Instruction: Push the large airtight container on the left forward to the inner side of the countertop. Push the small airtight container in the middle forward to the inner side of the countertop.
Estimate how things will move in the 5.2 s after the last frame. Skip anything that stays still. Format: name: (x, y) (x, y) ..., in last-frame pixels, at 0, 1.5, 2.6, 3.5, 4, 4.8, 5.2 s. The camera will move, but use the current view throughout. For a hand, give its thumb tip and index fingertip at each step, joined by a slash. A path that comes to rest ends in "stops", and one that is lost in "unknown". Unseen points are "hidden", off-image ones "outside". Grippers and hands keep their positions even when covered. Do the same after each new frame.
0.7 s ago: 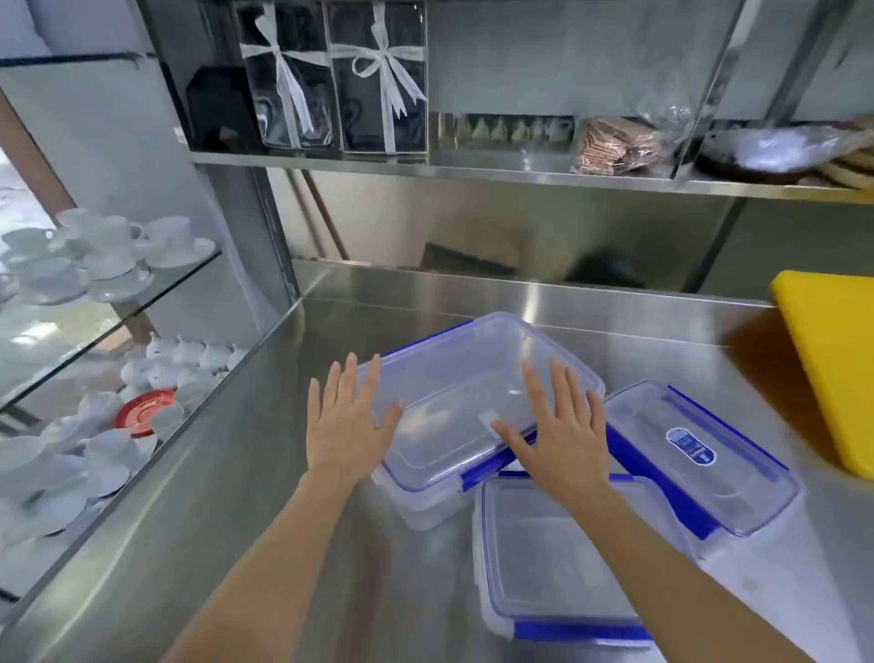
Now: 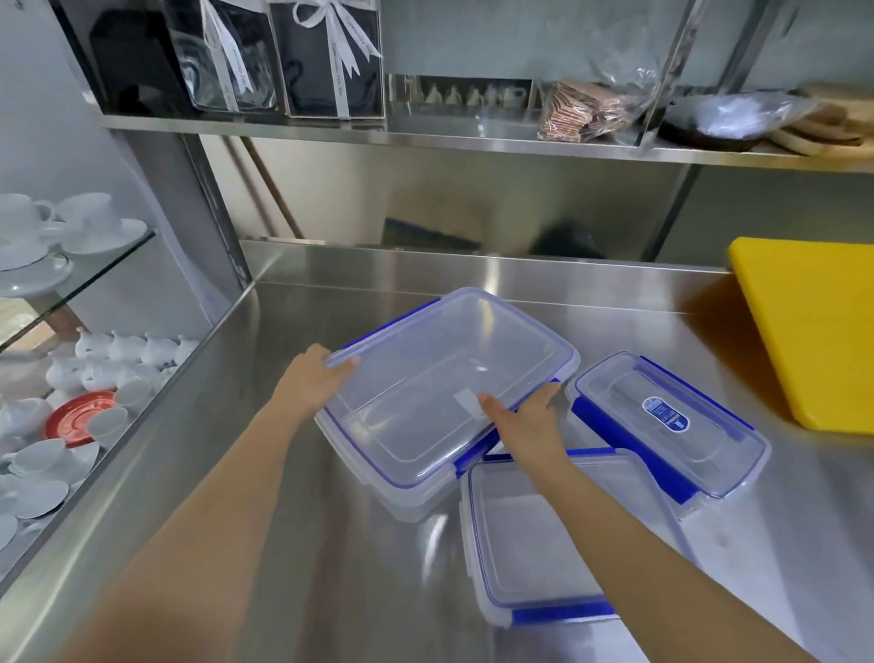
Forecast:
large clear container with blue clips: (444, 394) (380, 326) (364, 321) stops
small clear container with blue label: (668, 427) (668, 427) (668, 427) (630, 414) (544, 345) (522, 312) (520, 315)
left hand: (358, 358)/(339, 370) (318, 314)/(301, 328) (604, 401)/(545, 381) (615, 381)/(599, 389) (530, 347)/(512, 335) (523, 327)/(499, 310) (578, 440)/(544, 426)
right hand: (481, 393)/(545, 375) (410, 307)/(449, 302) (621, 368)/(662, 338) (664, 404)/(684, 403) (580, 345)/(595, 333) (559, 314)/(574, 312) (611, 395)/(628, 383)

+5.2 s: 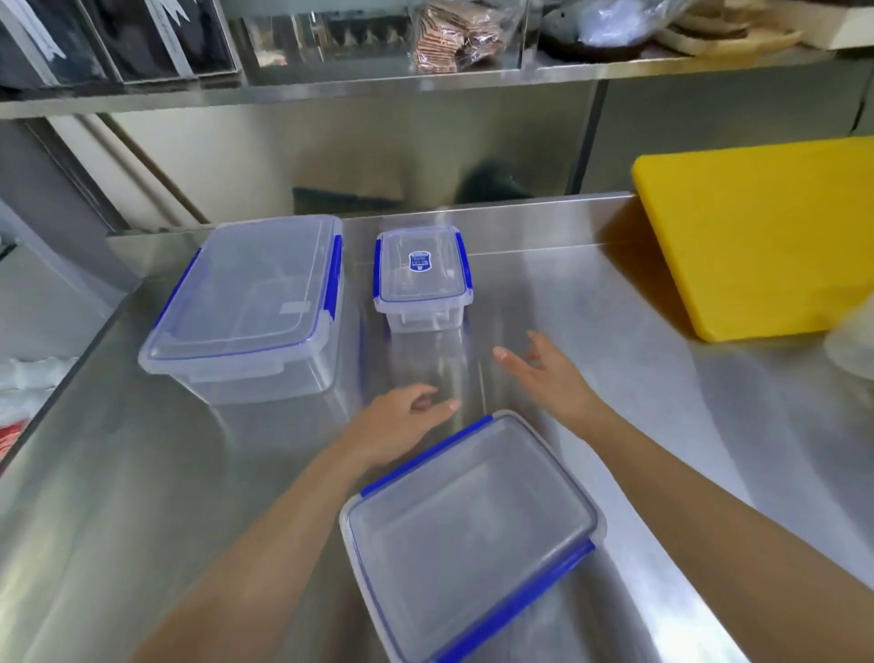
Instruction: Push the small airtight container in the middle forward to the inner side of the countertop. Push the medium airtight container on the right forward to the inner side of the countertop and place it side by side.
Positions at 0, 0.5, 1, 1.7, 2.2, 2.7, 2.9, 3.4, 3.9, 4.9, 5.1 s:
small clear container with blue label: (422, 273) (422, 273) (422, 273) (422, 273) (422, 273) (422, 273) (422, 273) (422, 273) (422, 281) (458, 271) (458, 271)
medium clear container with blue clips: (471, 536) (472, 538) (507, 484) (563, 365) (537, 275) (541, 260) (575, 256) (608, 250) stops
left hand: (459, 400)/(439, 388) (467, 456)/(450, 470) (447, 440)/(427, 463) (566, 408)/(506, 338) (534, 319)/(496, 270) (532, 277)/(506, 259) (569, 274)/(539, 256) (602, 260)/(573, 239) (402, 275)/(382, 276) (276, 241)/(252, 233) (264, 286)/(241, 277)
right hand: (496, 346)/(523, 329) (522, 447)/(531, 436) (533, 439)/(553, 419) (588, 368)/(606, 337) (561, 269)/(573, 252) (562, 255)/(574, 245) (599, 251)/(608, 249) (645, 247)/(664, 237) (437, 264)/(449, 251) (351, 267)/(372, 246) (289, 289)/(324, 266)

